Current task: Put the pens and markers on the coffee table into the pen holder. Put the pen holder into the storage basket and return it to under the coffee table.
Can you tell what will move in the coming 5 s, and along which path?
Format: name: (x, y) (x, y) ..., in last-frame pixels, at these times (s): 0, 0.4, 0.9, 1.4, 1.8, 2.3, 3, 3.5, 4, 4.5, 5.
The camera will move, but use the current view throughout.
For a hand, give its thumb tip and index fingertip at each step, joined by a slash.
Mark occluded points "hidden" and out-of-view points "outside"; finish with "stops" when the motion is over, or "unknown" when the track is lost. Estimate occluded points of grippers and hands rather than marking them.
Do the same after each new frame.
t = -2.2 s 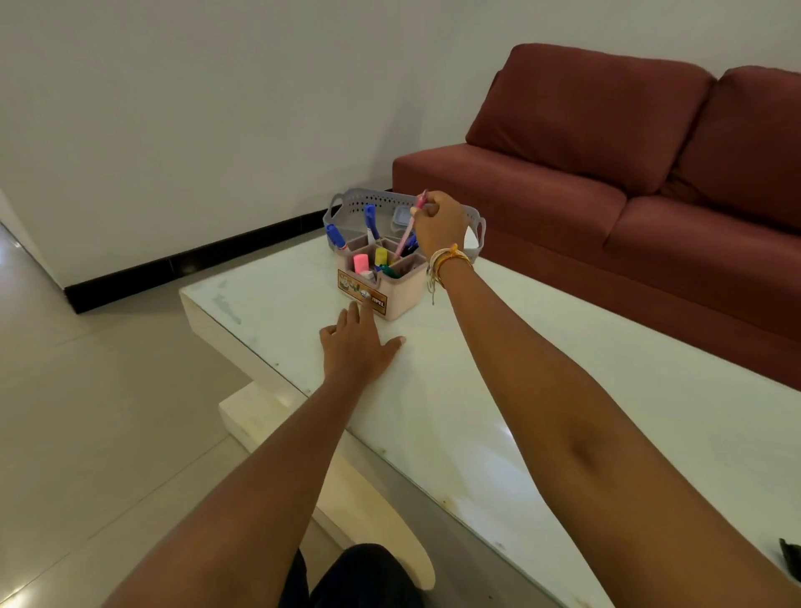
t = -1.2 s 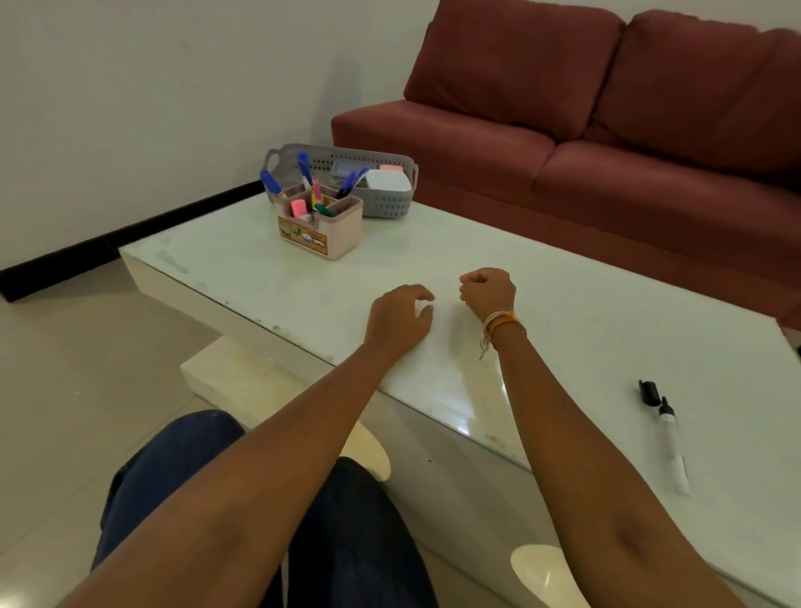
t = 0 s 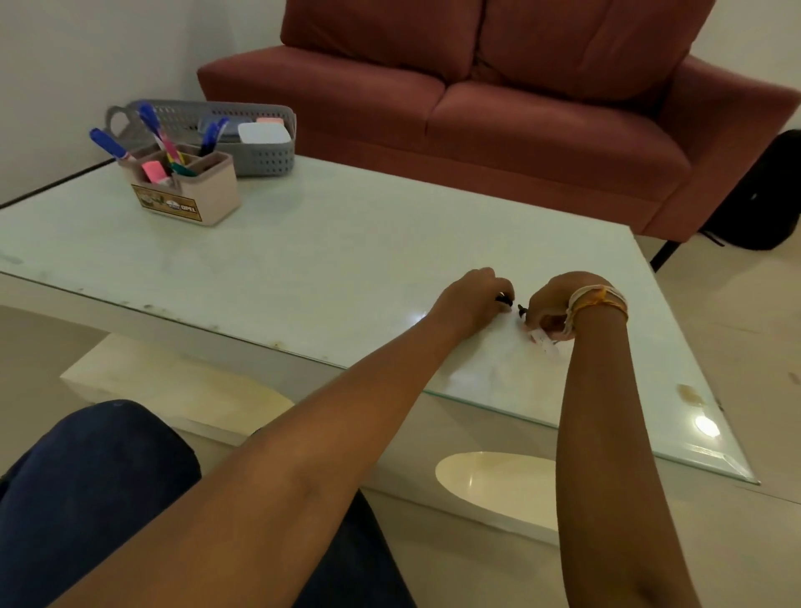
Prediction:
white marker with black tip: (537, 330) (386, 253) (236, 232) (237, 242) (244, 244) (241, 176) (237, 172) (223, 176) stops
black marker cap: (504, 300) (338, 232) (183, 224) (207, 234) (216, 235) (236, 157) (240, 161) (224, 169) stops
beige pen holder: (183, 189) (183, 189) (183, 189) (183, 189) (183, 189) (183, 189) (183, 189) (190, 192) (200, 201) (176, 115) (199, 158)
left hand: (498, 296)/(502, 295) (304, 221)/(324, 230) (153, 214)/(172, 213) (171, 218)/(189, 216) (180, 217)/(189, 213) (154, 206)/(147, 200) (168, 209)/(176, 209) (168, 211)/(175, 209) (178, 210)/(141, 205) (111, 96)/(114, 88) (122, 127)/(127, 131)
right hand: (530, 326)/(537, 337) (358, 234)/(361, 243) (213, 224)/(216, 216) (208, 234)/(213, 221) (215, 230)/(218, 222) (219, 166)/(214, 164) (218, 164)/(222, 145) (195, 161)/(214, 170) (212, 167)/(211, 169) (177, 72)/(182, 80) (198, 117)/(200, 126)

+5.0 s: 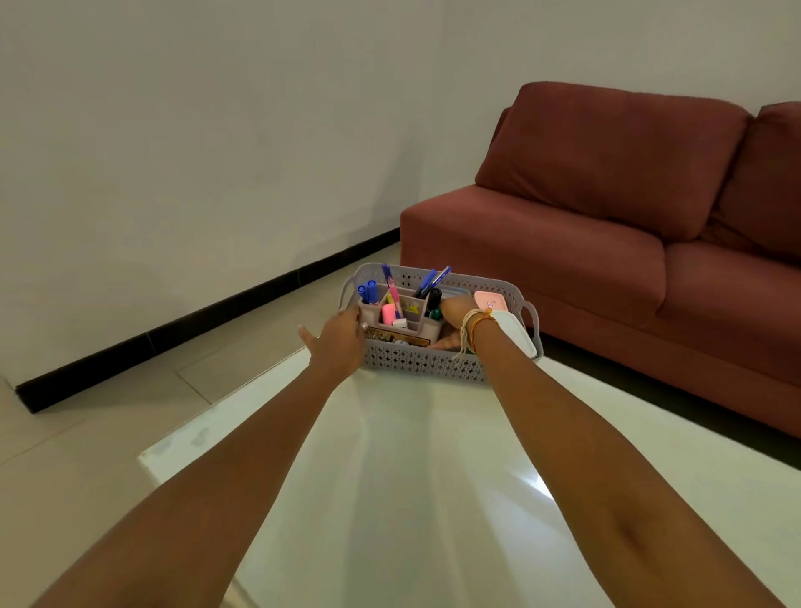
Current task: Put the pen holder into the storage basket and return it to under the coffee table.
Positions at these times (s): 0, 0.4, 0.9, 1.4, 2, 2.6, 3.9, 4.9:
beige pen holder: (400, 321) (393, 349) stops
gray storage basket: (438, 328) (435, 329) (435, 347) (439, 431) (452, 449) (462, 475) hidden hidden
left hand: (359, 321)/(359, 319) (350, 323)/(338, 315) (343, 348)/(344, 353) (316, 431)/(319, 428) (332, 438)/(319, 423) (319, 438)/(328, 431) unknown
right hand: (433, 310)/(428, 313) (487, 304)/(500, 301) (541, 370)/(534, 361) (583, 449)/(572, 430) (600, 471)/(581, 488) (611, 487)/(612, 528) unknown

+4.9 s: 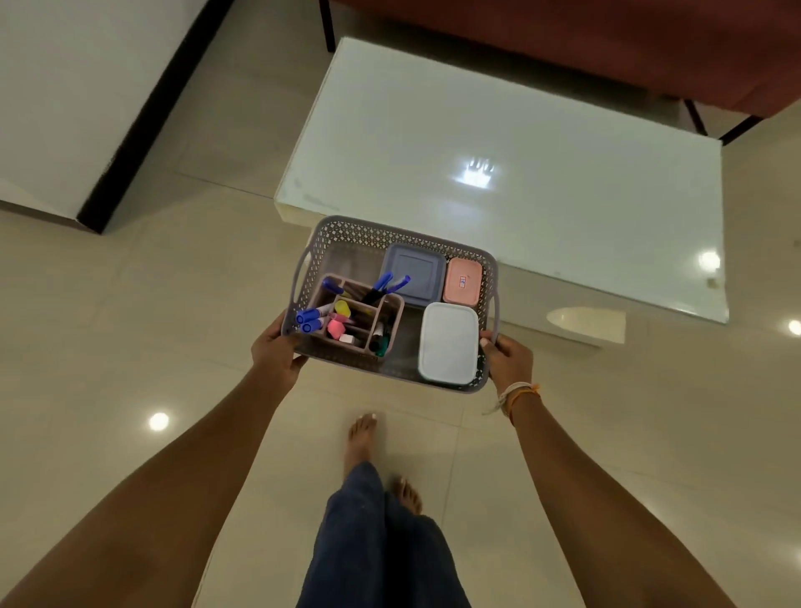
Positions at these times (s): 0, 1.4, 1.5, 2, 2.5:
gray storage basket: (393, 305) (396, 265) stops
left hand: (311, 340)/(301, 313) (352, 268)/(349, 259) (355, 271)/(352, 264) (368, 273)/(367, 263) (376, 280)/(366, 278)
right hand: (483, 345)/(479, 334) (444, 278)/(442, 279) (441, 280)/(441, 280) (443, 277)/(444, 271) (426, 283)/(440, 275)

